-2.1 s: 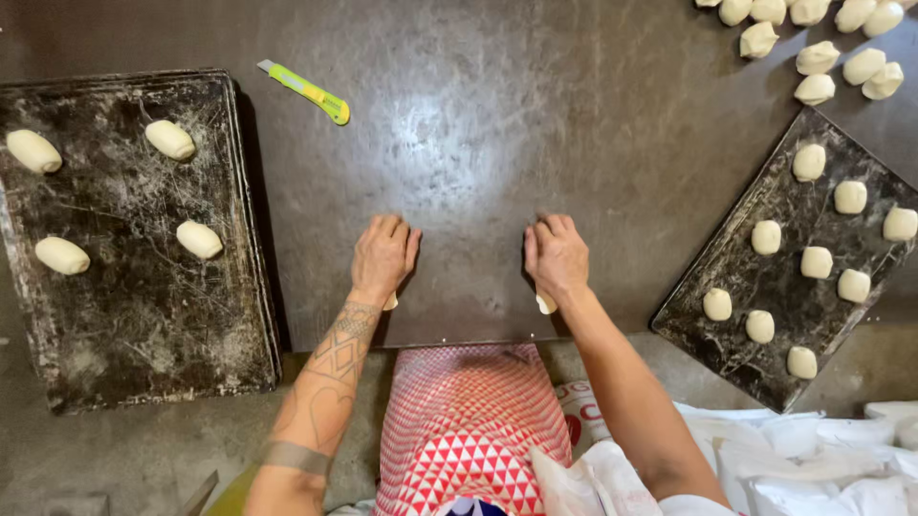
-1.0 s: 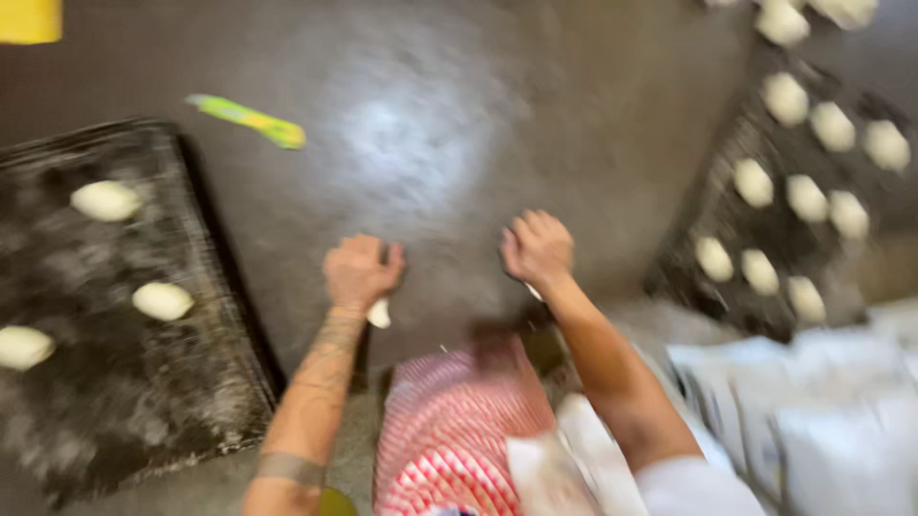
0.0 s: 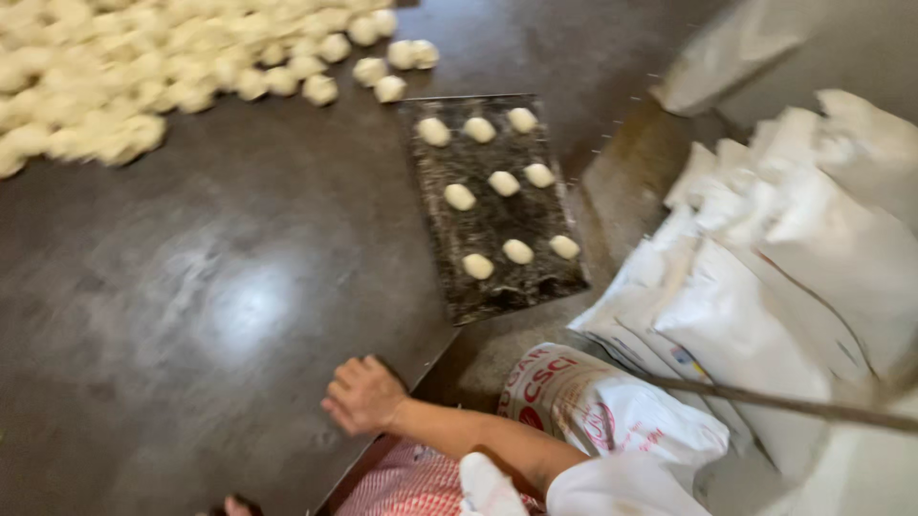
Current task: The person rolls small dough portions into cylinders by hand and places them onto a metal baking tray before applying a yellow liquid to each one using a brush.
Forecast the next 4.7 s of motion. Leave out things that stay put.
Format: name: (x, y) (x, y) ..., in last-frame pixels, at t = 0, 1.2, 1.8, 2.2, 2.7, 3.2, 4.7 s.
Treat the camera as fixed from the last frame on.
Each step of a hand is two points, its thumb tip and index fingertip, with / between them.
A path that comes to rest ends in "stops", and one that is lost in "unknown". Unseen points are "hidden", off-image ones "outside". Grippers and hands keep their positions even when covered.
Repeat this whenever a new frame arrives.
pale dough roll: hidden hidden hidden hidden hidden outside (180, 485)
pale dough roll: hidden hidden hidden (296, 100) (282, 102) (298, 400) hidden
left hand: (238, 443)/(226, 469) outside outside (241, 370)/(209, 353) (255, 341)/(222, 326) outside (157, 424)/(156, 451)
right hand: (323, 402)/(340, 391) outside (299, 450)/(281, 414) (329, 262)/(327, 227) (302, 112)/(311, 99) (321, 404)/(309, 383) (248, 331)/(271, 333)

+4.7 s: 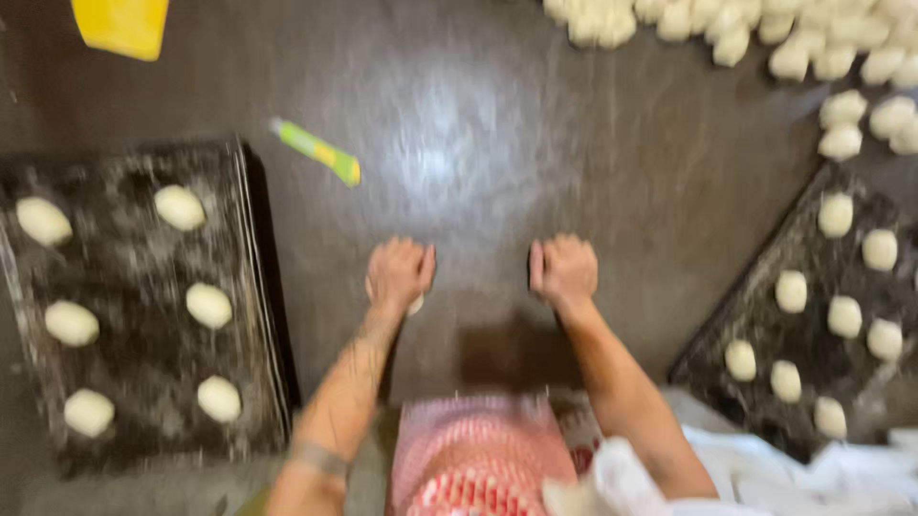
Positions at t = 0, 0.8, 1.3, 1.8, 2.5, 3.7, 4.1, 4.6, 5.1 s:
pale dough roll: (413, 302) (390, 335) (397, 340) (386, 293) hidden (396, 296) (398, 304) (395, 344) (394, 350)
pale dough roll: hidden (561, 338) (556, 338) (569, 285) (557, 302) (549, 287) (546, 295) (553, 333) (552, 347)
left hand: (432, 248)/(417, 265) (437, 345)/(421, 302) (448, 363)/(425, 315) (416, 294)/(389, 252) (395, 277)/(382, 265) (401, 290)/(370, 258) (427, 317)/(402, 281) (421, 275)/(410, 281) (428, 284)/(402, 296)
right hand: (532, 239)/(545, 255) (522, 353)/(539, 312) (519, 353)/(542, 311) (547, 272)/(571, 230) (562, 294)/(572, 273) (541, 289)/(572, 257) (531, 306)/(561, 272) (540, 269)/(548, 271) (533, 276)/(544, 288)

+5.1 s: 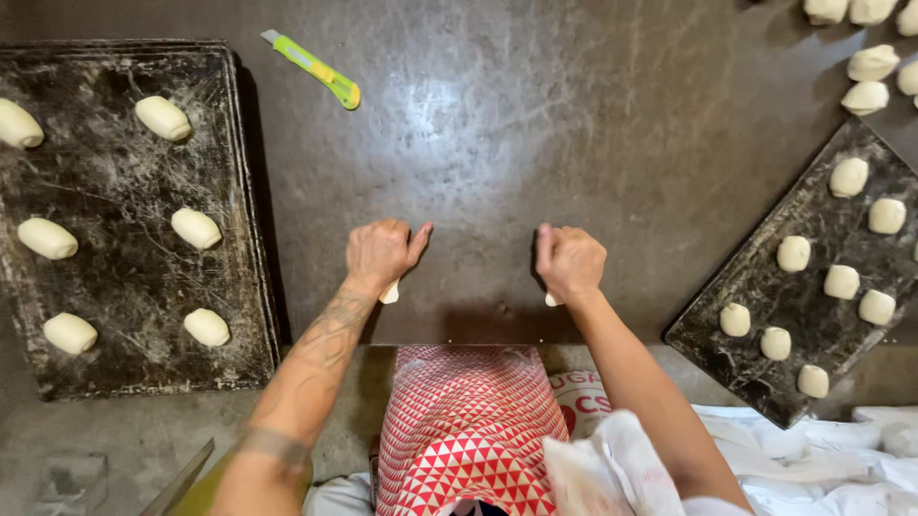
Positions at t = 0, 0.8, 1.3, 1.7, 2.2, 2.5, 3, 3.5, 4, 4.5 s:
pale dough roll: (389, 292) hidden hidden hidden hidden (144, 249) (123, 217) (134, 209) stops
pale dough roll: (551, 298) hidden hidden hidden (534, 278) (577, 284) (251, 235) (102, 102) stops
left hand: (428, 226)/(399, 237) (426, 254)/(397, 257) (417, 251)/(395, 258) (415, 249)/(395, 250) (412, 283)/(398, 260) (174, 266)/(142, 250) (157, 221)/(111, 189) (119, 219)/(91, 190) (301, 206)/(285, 177) (563, 164)/(561, 137)
right hand: (536, 226)/(547, 238) (536, 240)/(546, 248) (528, 262)/(539, 264) (527, 263)/(538, 263) (527, 283)/(535, 265) (563, 286)/(586, 260) (250, 251)/(228, 208) (210, 167)/(192, 112) (561, 283)/(586, 260) (794, 63)/(891, 52)

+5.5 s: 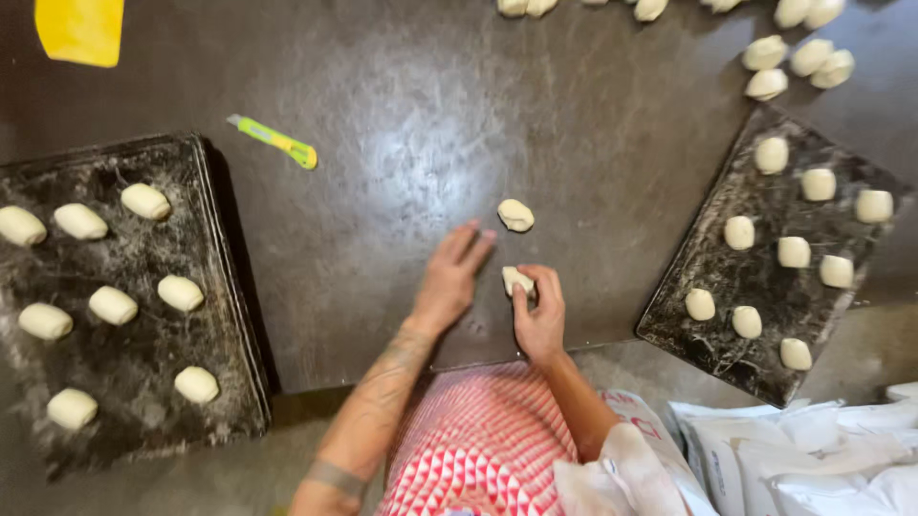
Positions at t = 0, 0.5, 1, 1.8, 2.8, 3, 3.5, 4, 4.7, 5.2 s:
pale dough roll: (515, 215) (396, 298) (374, 305) hidden hidden hidden (367, 282) (373, 295) (359, 296) (353, 304)
pale dough roll: (516, 281) (522, 307) (529, 287) hidden hidden hidden (523, 260) (523, 282) (537, 271) (535, 305)
left hand: (465, 270)/(487, 238) (405, 301)/(392, 284) (385, 309)/(368, 293) (404, 243)/(393, 254) (405, 275)/(389, 295) (405, 282)/(385, 252) (413, 234)/(386, 191) (395, 288)/(366, 246) (372, 316)/(355, 296) (363, 242)/(333, 215)
right hand: (519, 286)/(522, 272) (519, 312)/(530, 294) (523, 294)/(534, 281) (495, 231)/(508, 245) (500, 263)/(515, 271) (500, 265)/(515, 226) (474, 218)/(497, 173) (512, 288)/(524, 243) (530, 288)/(539, 267) (549, 207)/(573, 177)

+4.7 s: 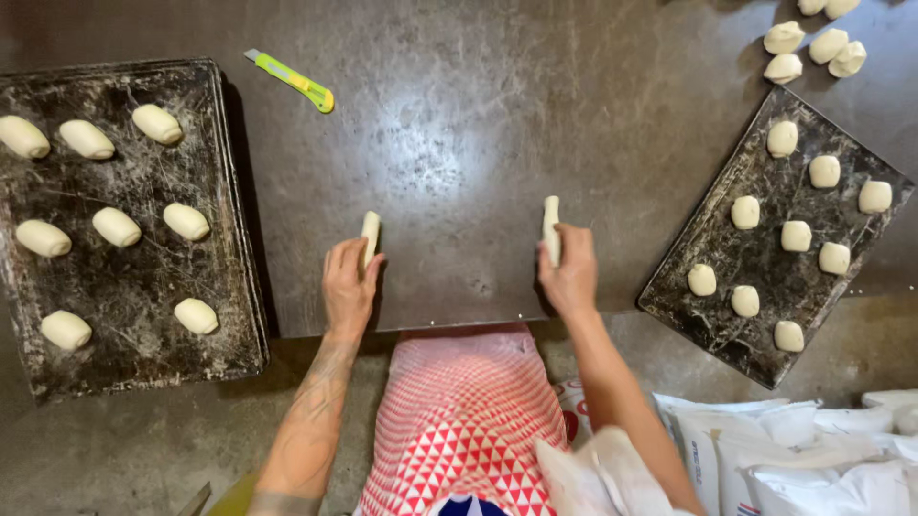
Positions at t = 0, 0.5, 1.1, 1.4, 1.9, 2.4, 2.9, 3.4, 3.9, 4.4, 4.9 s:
pale dough roll: (370, 236) (363, 241) (354, 247) (357, 232) (372, 207) (376, 192) (371, 260) (371, 269) (377, 276) hidden hidden
pale dough roll: (551, 229) (548, 257) (544, 229) (543, 215) (540, 195) (548, 183) (542, 252) (541, 259) hidden hidden hidden
left hand: (381, 259)/(367, 237) (382, 177)/(354, 146) (416, 209)/(389, 170) (412, 220)/(380, 177) (401, 220)/(372, 182) (407, 226)/(379, 182) (402, 196)/(383, 214) (399, 202)/(378, 215) (408, 229)/(387, 234) (402, 241)/(377, 244) (397, 250)/(379, 254)
right hand: (541, 246)/(553, 225) (573, 161)/(602, 131) (517, 194)/(539, 156) (513, 195)/(539, 158) (524, 209)/(562, 177) (518, 220)/(548, 178) (521, 179)/(533, 195) (522, 200)/(533, 206) (527, 206)/(538, 213) (523, 234)/(531, 240) (521, 245)/(535, 250)

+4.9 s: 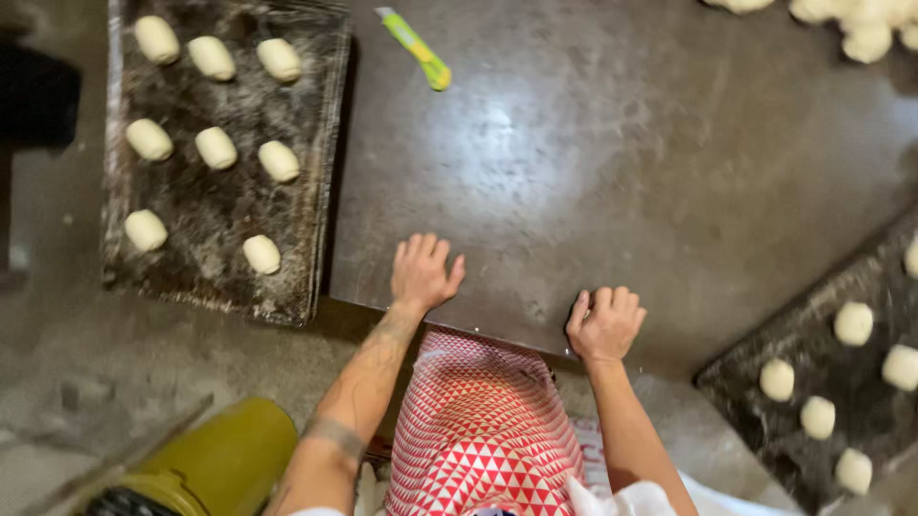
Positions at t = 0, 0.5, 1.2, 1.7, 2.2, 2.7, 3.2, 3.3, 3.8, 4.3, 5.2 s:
green and yellow utility knife: (416, 47) (416, 47) (416, 47) (416, 47) (440, 53) (254, 279) (211, 309) (194, 303) (147, 190) (200, 184) (163, 73)
pale dough roll: (145, 229) (145, 229) (145, 229) (168, 234) (131, 242) stops
left hand: (460, 259)/(442, 258) (464, 271)/(450, 244) (238, 274)/(193, 226) (209, 252)/(185, 208) (195, 242)/(206, 222) (280, 266)/(308, 258) (176, 322)/(192, 308) (176, 323)/(193, 310) (206, 331)/(220, 318) (248, 313)/(265, 311) (255, 308)/(271, 323)
right hand: (581, 292)/(594, 301) (574, 283)/(598, 248) (302, 297)/(293, 257) (371, 176)/(384, 135) (442, 80)/(455, 83) (277, 282)/(283, 261) (250, 307)/(239, 290) (221, 303)/(210, 287) (158, 184)/(148, 172) (210, 184)/(207, 168) (164, 76)/(153, 55)

